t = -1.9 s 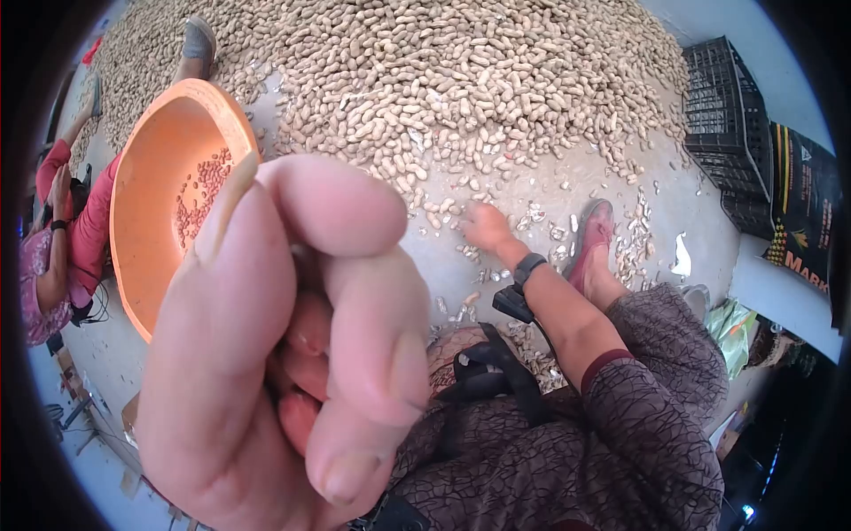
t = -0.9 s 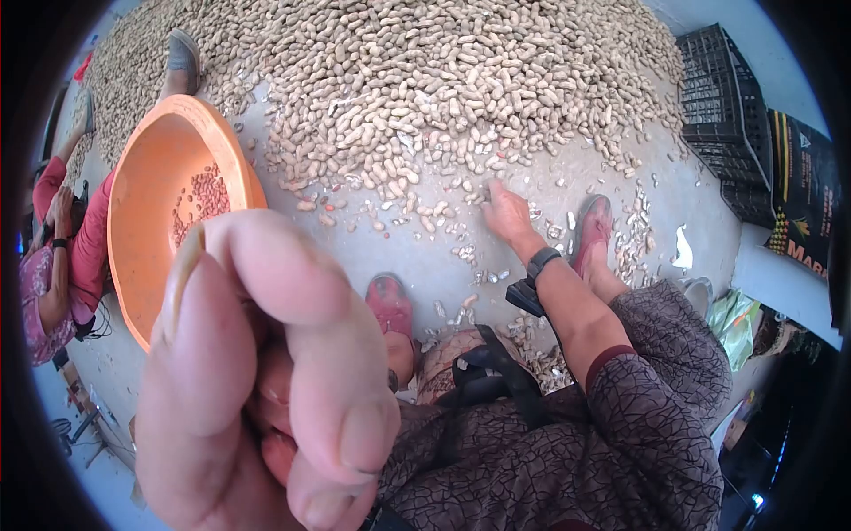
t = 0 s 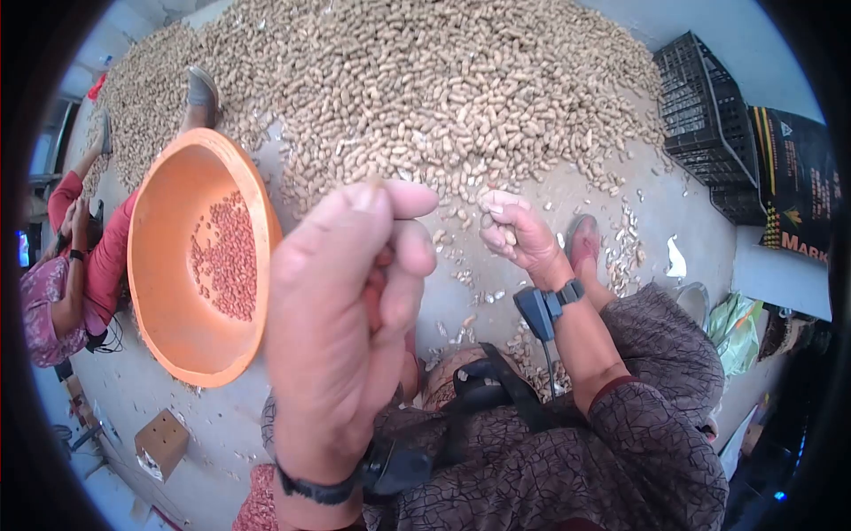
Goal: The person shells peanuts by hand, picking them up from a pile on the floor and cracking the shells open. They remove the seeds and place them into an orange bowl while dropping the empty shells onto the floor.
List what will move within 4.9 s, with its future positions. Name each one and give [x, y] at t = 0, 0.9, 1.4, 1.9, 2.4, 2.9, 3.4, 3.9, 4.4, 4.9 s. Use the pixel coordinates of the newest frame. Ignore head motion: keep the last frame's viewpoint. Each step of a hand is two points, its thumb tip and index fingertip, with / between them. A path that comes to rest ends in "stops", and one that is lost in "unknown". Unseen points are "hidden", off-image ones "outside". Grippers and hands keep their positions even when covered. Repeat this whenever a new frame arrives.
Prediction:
handful of red peanut seeds: [375, 289] [510, 361] [553, 369] hidden hidden hidden hidden hidden hidden [592, 356]
dark brownish peanut pod: hidden [602, 279] [615, 301] [660, 305] [654, 322] [655, 332] [649, 327] [630, 319] [620, 333] [635, 364]
long tan peanut pod: [511, 238] [633, 313] [665, 358] hidden hidden hidden hidden hidden hidden hidden
left hand: [357, 190]/[415, 191] [551, 272]/[576, 264] [602, 299]/[635, 271] [647, 295]/[656, 299] [647, 321]/[636, 325] [644, 335]/[639, 343] [644, 320]/[645, 336] [622, 320]/[615, 313] [619, 330]/[608, 332] [635, 352]/[625, 355]
right hand: [494, 209]/[486, 212] [634, 264]/[611, 265] [661, 322]/[638, 313] [676, 333]/[666, 307] [649, 346]/[660, 332] [657, 350]/[669, 356] [641, 347]/[652, 345] [625, 328]/[626, 323] [621, 352]/[625, 350] [638, 378]/[645, 376]

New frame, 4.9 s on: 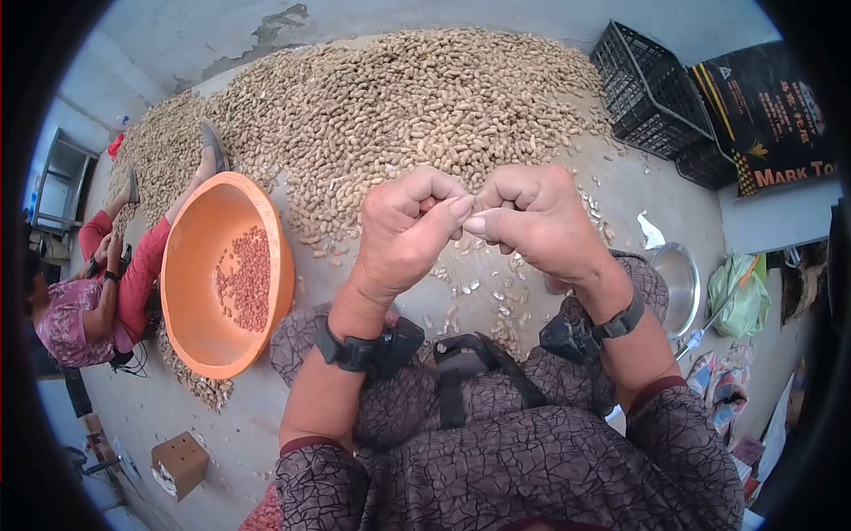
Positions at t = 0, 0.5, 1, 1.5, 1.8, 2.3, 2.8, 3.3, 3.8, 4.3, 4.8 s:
handful of red peanut seeds: [427, 206] hidden hidden hidden [464, 221] [451, 212] [439, 203] [445, 212] hidden hidden hidden
dark brownish peanut pod: [471, 212] [474, 189] [469, 189] [496, 190] hidden hidden hidden hidden hidden hidden hidden
left hand: [463, 201]/[461, 209] [451, 183]/[460, 178] [462, 194]/[481, 186] [463, 195]/[483, 201] [505, 217]/[510, 216] [466, 191]/[471, 203] [466, 193]/[476, 187] [476, 207]/[481, 201] [472, 208]/[474, 203] [460, 199]/[464, 193] [469, 192]/[480, 196]
right hand: [476, 221]/[492, 225] [483, 189]/[488, 200] [483, 197]/[483, 196] [502, 184]/[512, 217] [489, 179]/[493, 216] [483, 179]/[477, 213] [484, 197]/[486, 205] [488, 198]/[491, 197] [486, 199]/[485, 199] [491, 193]/[486, 191] [500, 192]/[501, 196]

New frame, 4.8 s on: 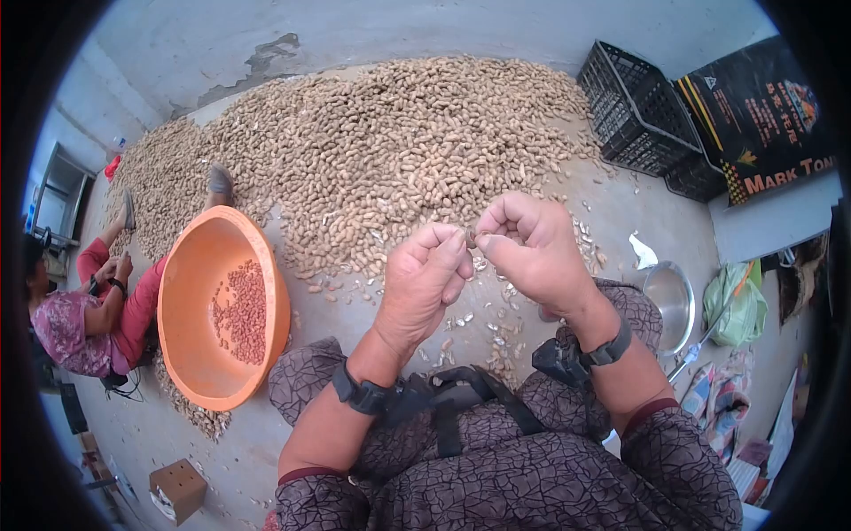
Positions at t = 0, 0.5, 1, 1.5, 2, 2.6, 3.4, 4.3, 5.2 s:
handful of red peanut seeds: hidden hidden [429, 252] hidden hidden [467, 268] [425, 267] hidden hidden
long tan peanut pod: hidden hidden hidden hidden hidden hidden [446, 233] [446, 233] [463, 241]
left hand: [455, 236]/[467, 239] [441, 235]/[459, 229] [453, 236]/[457, 235] [448, 234]/[456, 246] [451, 230]/[465, 243] [502, 257]/[509, 258] [429, 231]/[445, 221] [440, 240]/[454, 227] [457, 259]/[482, 237]
right hand: [485, 236]/[487, 240] [484, 240]/[488, 242] [466, 247]/[474, 250] [468, 254]/[479, 257] [475, 249]/[478, 248] [484, 196]/[488, 239] [456, 233]/[452, 225] [459, 227]/[461, 252] [452, 247]/[432, 238]

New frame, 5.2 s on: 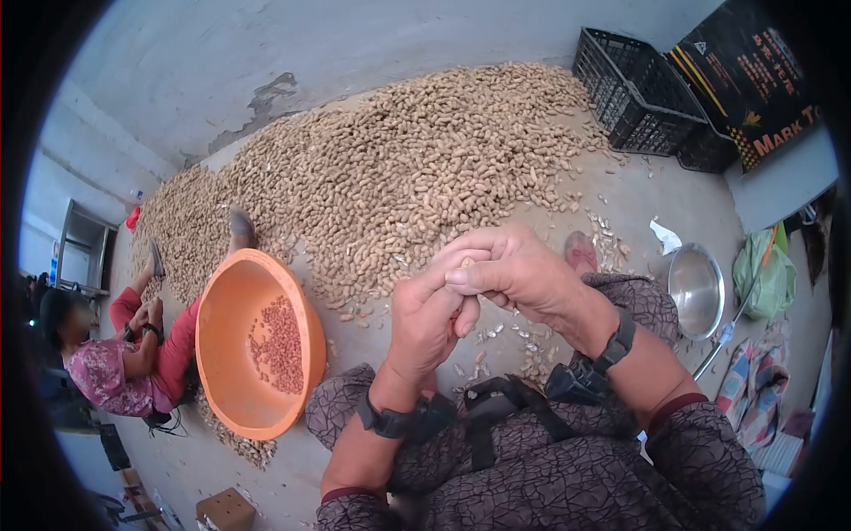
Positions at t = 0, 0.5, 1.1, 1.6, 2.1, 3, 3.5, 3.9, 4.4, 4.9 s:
long tan peanut pod: [465, 264] [466, 256] [447, 249] [445, 258] [445, 251] [443, 266] [444, 260] [455, 250] [453, 258] [462, 249]
left hand: [463, 282]/[485, 256] [460, 270]/[476, 242] [441, 246]/[454, 235] [437, 253]/[449, 243] [428, 242]/[446, 244] [435, 245]/[449, 268] [430, 241]/[453, 267] [455, 257]/[475, 244] [448, 269]/[469, 249] [442, 257]/[460, 251]
right hand: [452, 273]/[436, 266] [450, 271]/[437, 261] [450, 244]/[455, 251] [449, 244]/[453, 259] [455, 244]/[453, 255] [463, 276]/[453, 270] [469, 268]/[461, 264] [473, 256]/[476, 261] [476, 267]/[478, 269] [497, 252]/[494, 254]

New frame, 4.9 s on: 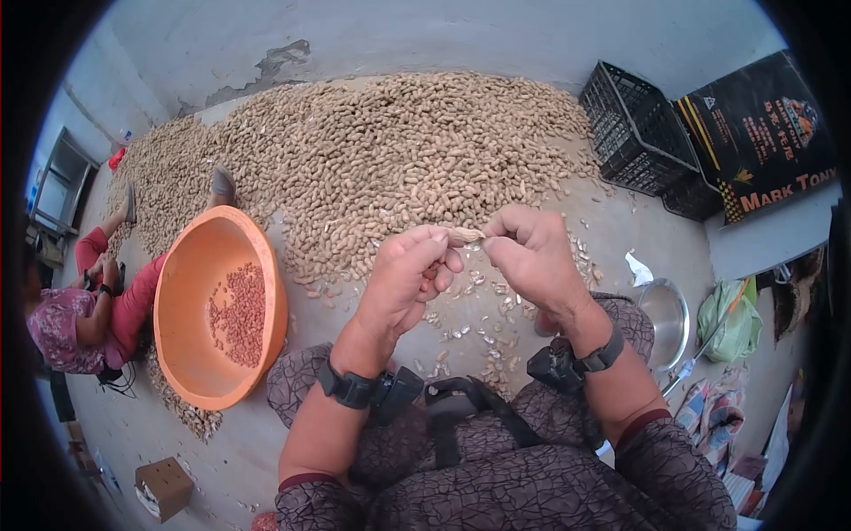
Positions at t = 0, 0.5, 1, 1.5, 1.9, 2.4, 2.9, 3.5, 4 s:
handful of red peanut seeds: [429, 276] hidden hidden hidden hidden [387, 291] [376, 259] [360, 251] [363, 255]
long tan peanut pod: [464, 235] [479, 254] [468, 257] [466, 243] [464, 245] hidden hidden hidden hidden
left hand: [443, 240]/[460, 238] [467, 263]/[475, 249] [463, 258]/[460, 267] [447, 240]/[453, 247] [444, 237]/[455, 253] [387, 245]/[417, 270] [367, 228]/[394, 241] [346, 231]/[371, 239] [355, 233]/[377, 246]
right hand: [499, 243]/[496, 244] [504, 251]/[499, 255] [472, 265]/[481, 263] [480, 243]/[479, 242] [472, 245]/[481, 254] [515, 224]/[524, 233] [502, 266]/[504, 271] [503, 269]/[504, 266] [500, 260]/[499, 263]

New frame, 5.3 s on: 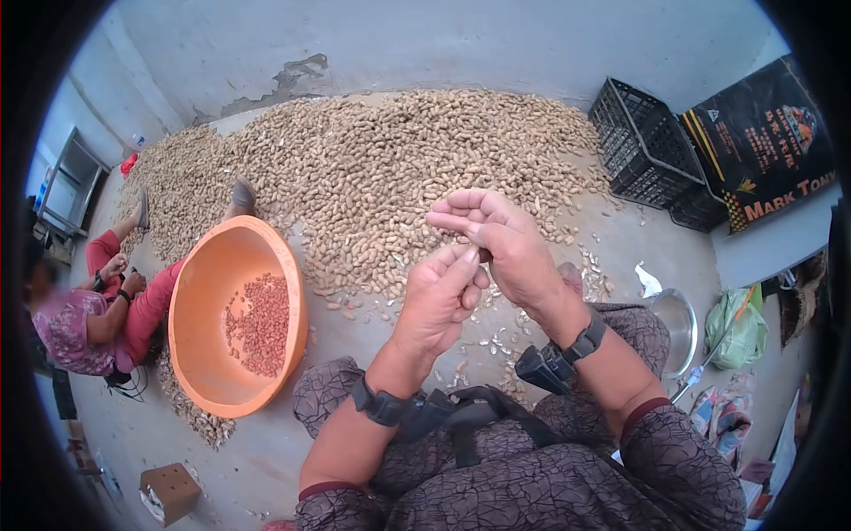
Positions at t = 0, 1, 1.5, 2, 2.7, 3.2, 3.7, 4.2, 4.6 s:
tan peanut pod: [475, 251] [522, 258] [528, 266] [526, 267] [515, 259] [497, 249] [495, 255] [494, 249] [508, 242]
left hand: [469, 250]/[484, 256] [506, 267]/[520, 268] [523, 274]/[541, 264] [519, 279]/[534, 264] [507, 267]/[520, 250] [494, 250]/[505, 240] [488, 252]/[498, 243] [477, 245]/[497, 221] [494, 246]/[505, 248]
right hand: [478, 227]/[453, 202] [521, 267]/[525, 254] [523, 274]/[504, 268] [520, 272]/[497, 262] [508, 267]/[499, 271] [504, 250]/[507, 266] [500, 248]/[495, 264] [521, 234]/[509, 243] [518, 236]/[513, 245]

